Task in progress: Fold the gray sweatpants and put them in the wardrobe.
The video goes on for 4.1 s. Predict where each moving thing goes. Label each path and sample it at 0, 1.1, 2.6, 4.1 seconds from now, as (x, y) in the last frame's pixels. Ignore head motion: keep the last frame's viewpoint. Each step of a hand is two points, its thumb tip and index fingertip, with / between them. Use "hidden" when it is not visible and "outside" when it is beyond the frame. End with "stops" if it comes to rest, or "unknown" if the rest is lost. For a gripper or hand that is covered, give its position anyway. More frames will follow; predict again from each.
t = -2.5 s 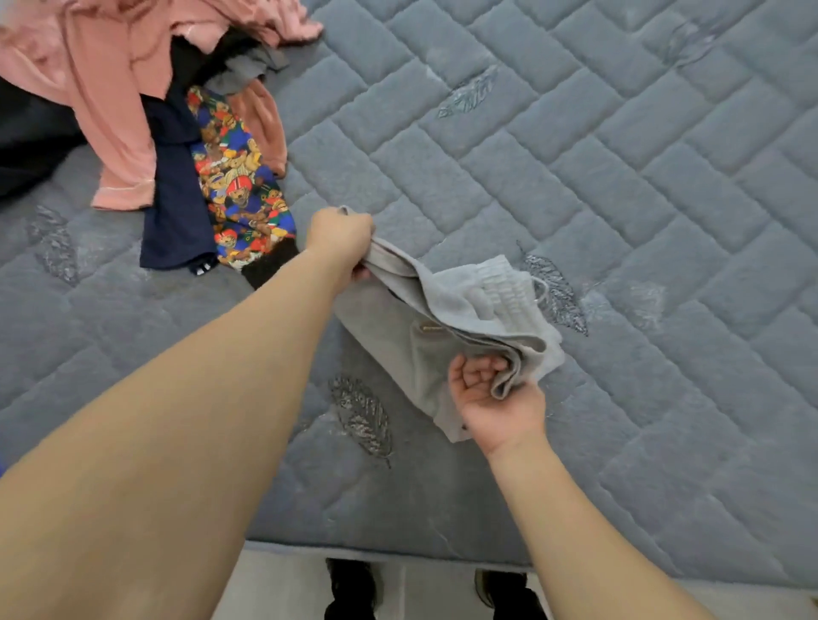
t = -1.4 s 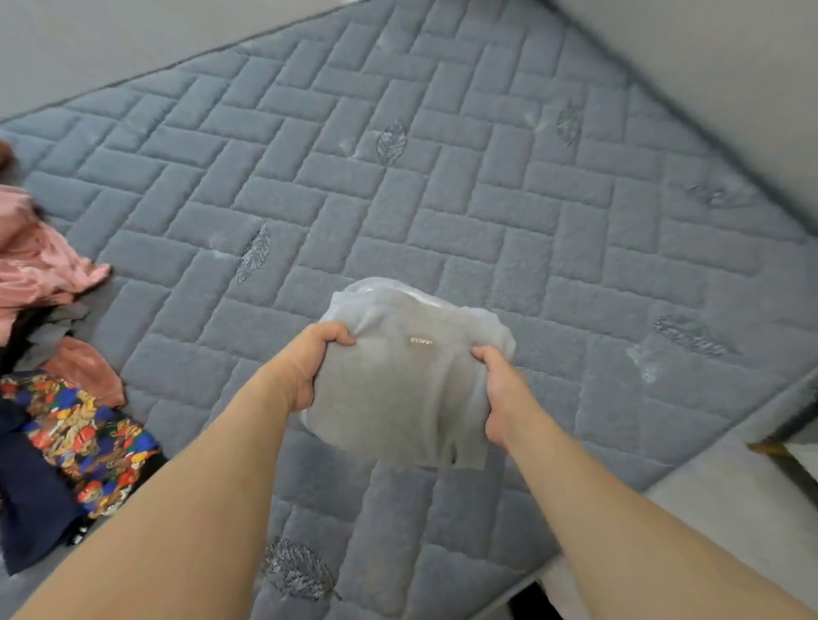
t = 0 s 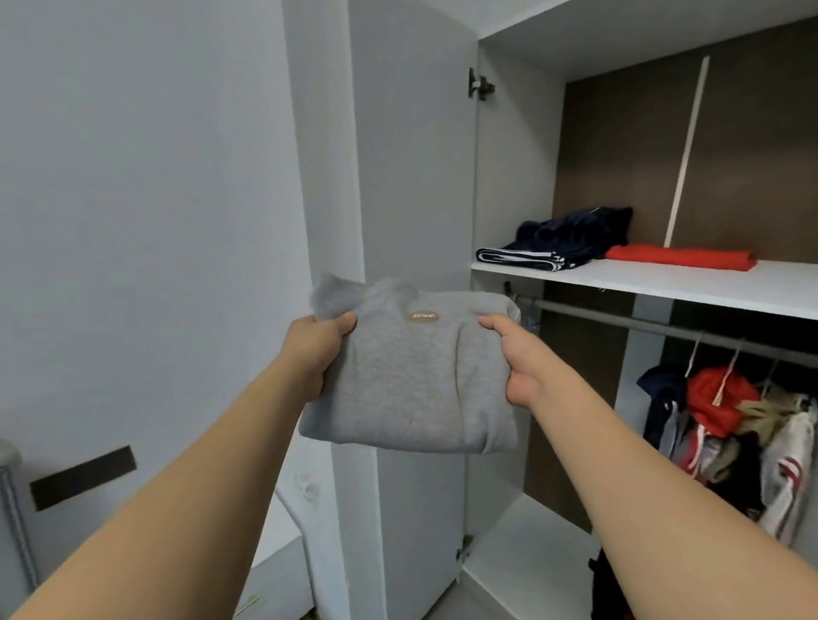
gray sweatpants: (412, 371) (694, 222) outside (664, 214)
left hand: (359, 314)/(353, 324) (674, 159)/(665, 164) outside (776, 162)/(797, 133)
right hand: (473, 321)/(459, 333) (746, 202)/(730, 203) (798, 254)/outside (811, 169)/outside

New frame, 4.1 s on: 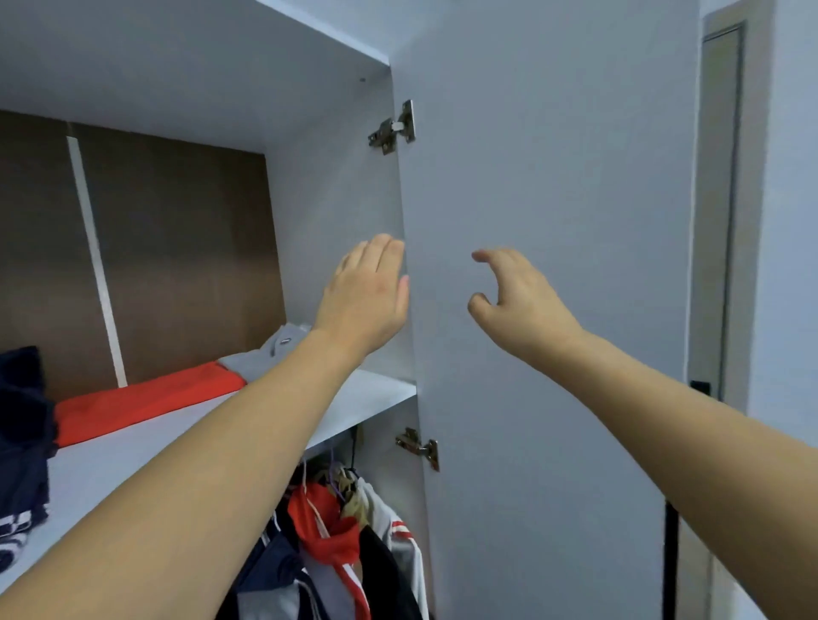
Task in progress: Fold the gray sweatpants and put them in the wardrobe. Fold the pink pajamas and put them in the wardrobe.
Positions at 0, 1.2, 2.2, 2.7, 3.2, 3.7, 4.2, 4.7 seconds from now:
left hand: (397, 280)/(390, 252) outside unknown

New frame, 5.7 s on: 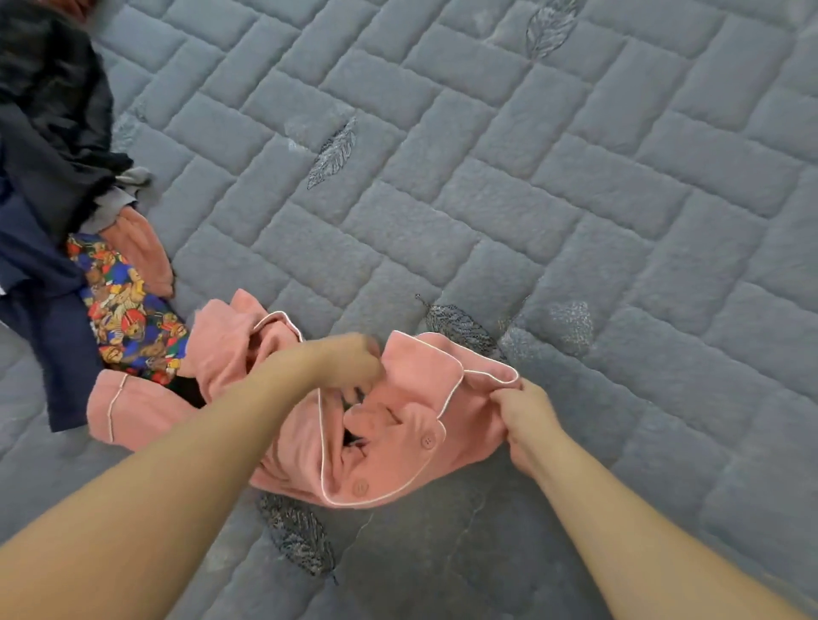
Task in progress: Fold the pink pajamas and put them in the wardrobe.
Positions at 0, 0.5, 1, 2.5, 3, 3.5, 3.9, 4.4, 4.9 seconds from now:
pink pajama shirt with white piping: (345, 422) (329, 407) hidden (327, 310) (294, 329) (279, 367) (317, 378) (323, 338) (371, 316)
left hand: (370, 384)/(376, 385) (330, 268)/(340, 274) unknown
right hand: (491, 403)/(481, 383) (434, 335)/(429, 342) unknown

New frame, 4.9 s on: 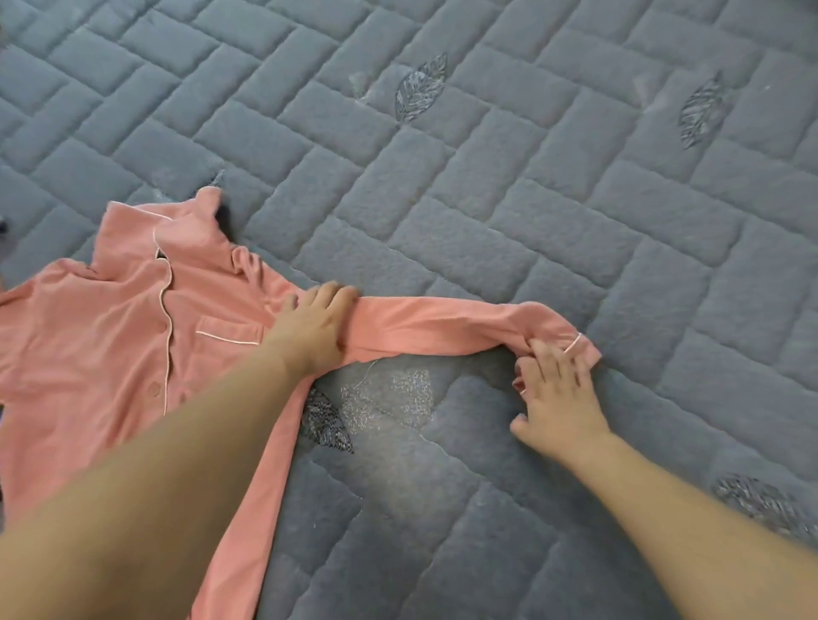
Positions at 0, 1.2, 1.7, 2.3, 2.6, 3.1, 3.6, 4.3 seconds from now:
pink pajama shirt with white piping: (153, 403) (174, 411) (190, 376) (136, 401) (95, 394) outside (2, 394) (128, 386)
left hand: (341, 343)/(352, 296) (160, 369)/(149, 328) (113, 246)/(120, 222) outside outside outside outside (130, 300)/(146, 261)
right hand: (519, 416)/(522, 364) (204, 309)/(230, 263) (206, 223)/(200, 218) (69, 324)/(81, 296) outside outside outside (154, 212)/(184, 276)

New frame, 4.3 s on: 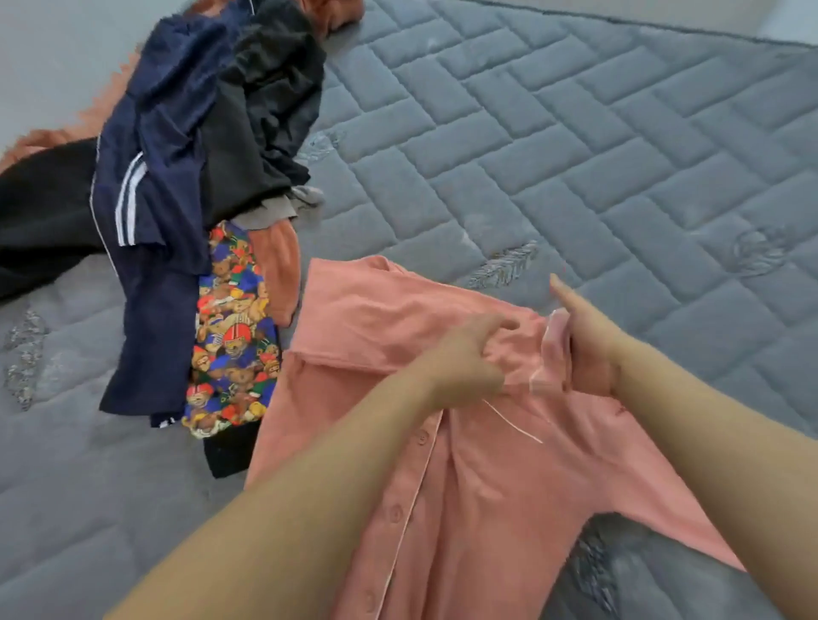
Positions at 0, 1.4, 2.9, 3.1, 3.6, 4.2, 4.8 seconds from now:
pink pajama shirt with white piping: (435, 441) (581, 520) (416, 450) (413, 448) (410, 487) (406, 485) (454, 394)
left hand: (494, 367)/(517, 333) (814, 615)/(817, 599) (319, 280)/(315, 275) (312, 316)/(291, 296) (276, 501)/(262, 517) (224, 566)/(210, 567) (294, 279)/(308, 284)
right hand: (536, 287)/(516, 351) outside (450, 348)/(480, 313) (457, 355)/(492, 324) (472, 514)/(559, 532) outside (699, 401)/(638, 379)

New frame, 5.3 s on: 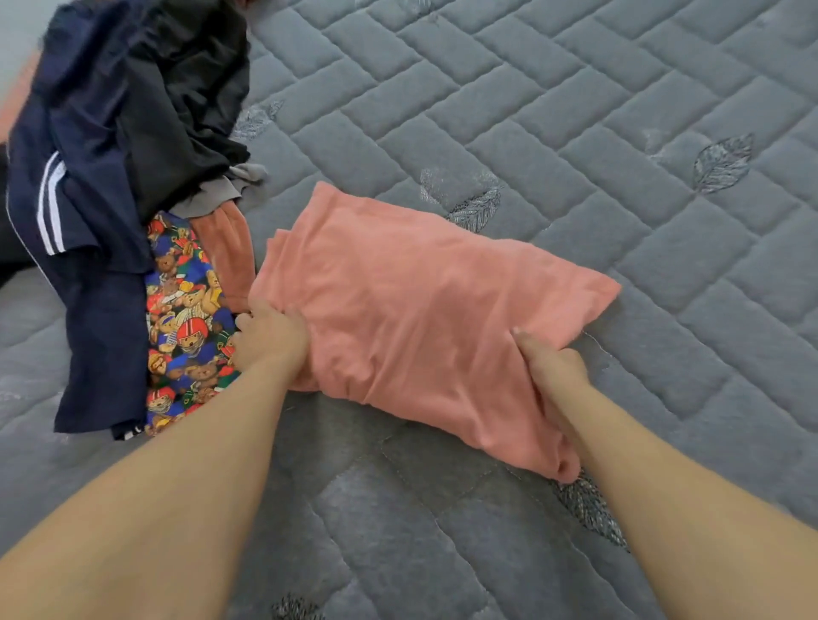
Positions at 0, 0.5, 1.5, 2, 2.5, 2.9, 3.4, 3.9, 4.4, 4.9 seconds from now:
pink pajama shirt with white piping: (428, 326) (469, 396) (308, 383) (287, 42) (661, 434) (576, 398) (526, 379) (529, 376) (433, 405) hidden
left hand: (289, 308)/(257, 312) (289, 410)/(269, 423) (160, 327)/(169, 321) (309, 48)/(349, 75) outside (524, 355)/(502, 387) (435, 360)/(423, 369) (448, 349)/(423, 362) (343, 447)/(348, 444) unknown
right hand: (511, 327)/(537, 352) (602, 394)/(653, 393) (222, 204)/(209, 213) outside outside (598, 277)/(602, 271) (510, 257)/(534, 261) (500, 260)/(530, 264) (412, 293)/(415, 271) unknown

